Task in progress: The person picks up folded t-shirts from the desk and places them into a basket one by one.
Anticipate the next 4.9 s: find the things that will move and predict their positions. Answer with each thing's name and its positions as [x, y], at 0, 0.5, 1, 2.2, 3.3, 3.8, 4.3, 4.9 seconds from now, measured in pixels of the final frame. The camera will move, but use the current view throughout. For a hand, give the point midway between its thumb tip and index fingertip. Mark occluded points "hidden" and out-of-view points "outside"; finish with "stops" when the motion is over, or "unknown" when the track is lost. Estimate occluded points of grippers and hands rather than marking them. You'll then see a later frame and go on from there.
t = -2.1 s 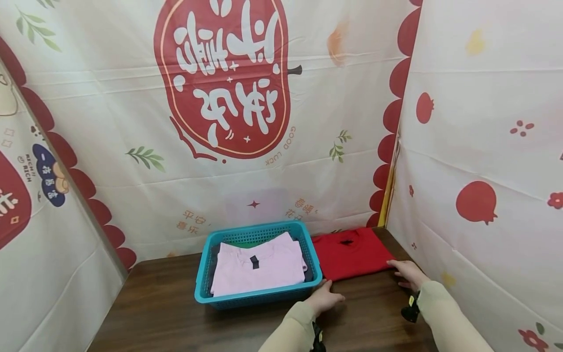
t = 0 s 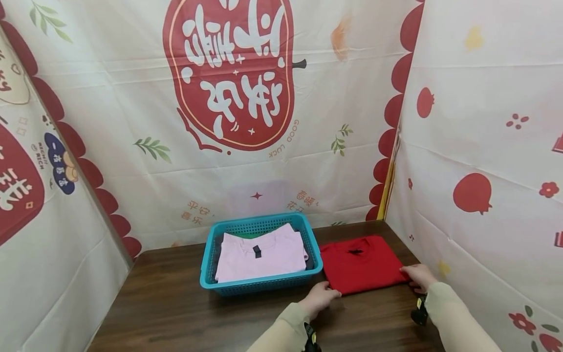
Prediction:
red folded t-shirt: [363, 265] [363, 266] [362, 267] [371, 290] [377, 314] [379, 312] [376, 313] [365, 319]
left hand: [345, 290] [344, 288] [343, 294] [352, 327] outside [349, 327] [348, 330] [332, 332]
right hand: [413, 270] [413, 271] [412, 274] [427, 297] unknown

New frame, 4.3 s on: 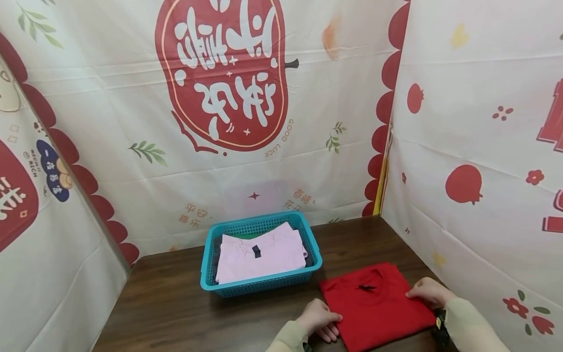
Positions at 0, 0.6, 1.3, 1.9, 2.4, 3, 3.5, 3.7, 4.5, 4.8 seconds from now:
red folded t-shirt: [376, 305] [365, 312] [341, 316] [316, 320] [299, 324] [280, 328] [279, 329] [279, 328] stops
left hand: [348, 323] [334, 327] [309, 332] [282, 335] [264, 338] [245, 341] [246, 338] [245, 336] stops
right hand: [423, 295] [413, 304] [391, 310] [365, 313] [347, 315] [330, 319] [328, 318] [328, 318] [327, 317] [328, 314]

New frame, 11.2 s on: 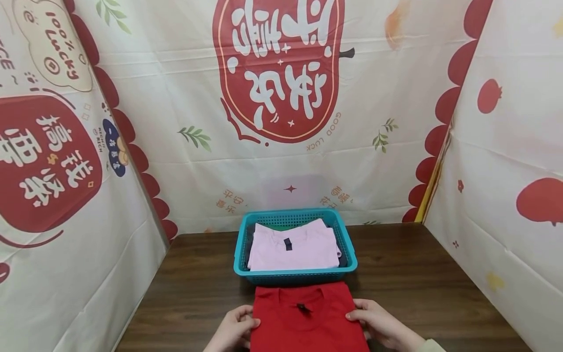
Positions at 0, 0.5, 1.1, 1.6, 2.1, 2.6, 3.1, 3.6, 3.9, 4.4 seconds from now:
red folded t-shirt: [306, 320] [307, 319] [306, 316] [306, 313] [305, 312] [304, 308] [305, 298] [300, 292] [299, 288] [297, 278]
left hand: [269, 318] [268, 316] [266, 312] [264, 307] [262, 303] [264, 296] [265, 284] [262, 278] [261, 273] [262, 264]
right hand: [352, 313] [352, 310] [353, 307] [352, 301] [350, 295] [352, 289] [354, 280] [347, 275] [345, 270] [343, 260]

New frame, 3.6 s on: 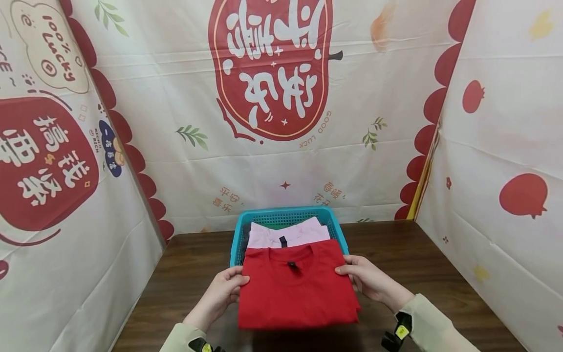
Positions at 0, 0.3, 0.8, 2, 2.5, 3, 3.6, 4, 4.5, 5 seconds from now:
red folded t-shirt: [296, 286] [296, 282] [293, 272] [290, 252] [290, 243] [289, 236] stops
left hand: [259, 274] [258, 269] [259, 260] [257, 242] [258, 232] [258, 226] [259, 226] [259, 225] [260, 228] [261, 229]
right hand: [342, 267] [340, 263] [337, 253] [333, 234] [332, 227] [330, 220] [330, 215] [329, 217] [330, 219] [330, 221]

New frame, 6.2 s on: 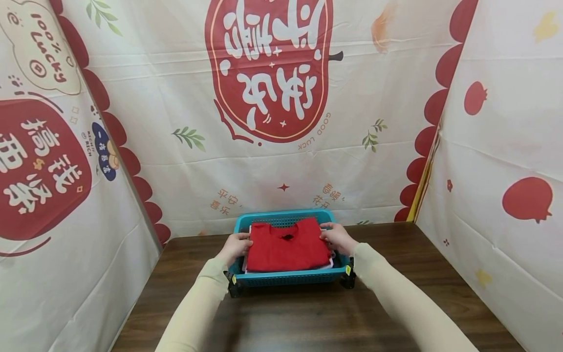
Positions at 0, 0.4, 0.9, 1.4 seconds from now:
left hand: [260, 239] [254, 236] [233, 218] unknown
right hand: [330, 231] [337, 228] [354, 217] unknown

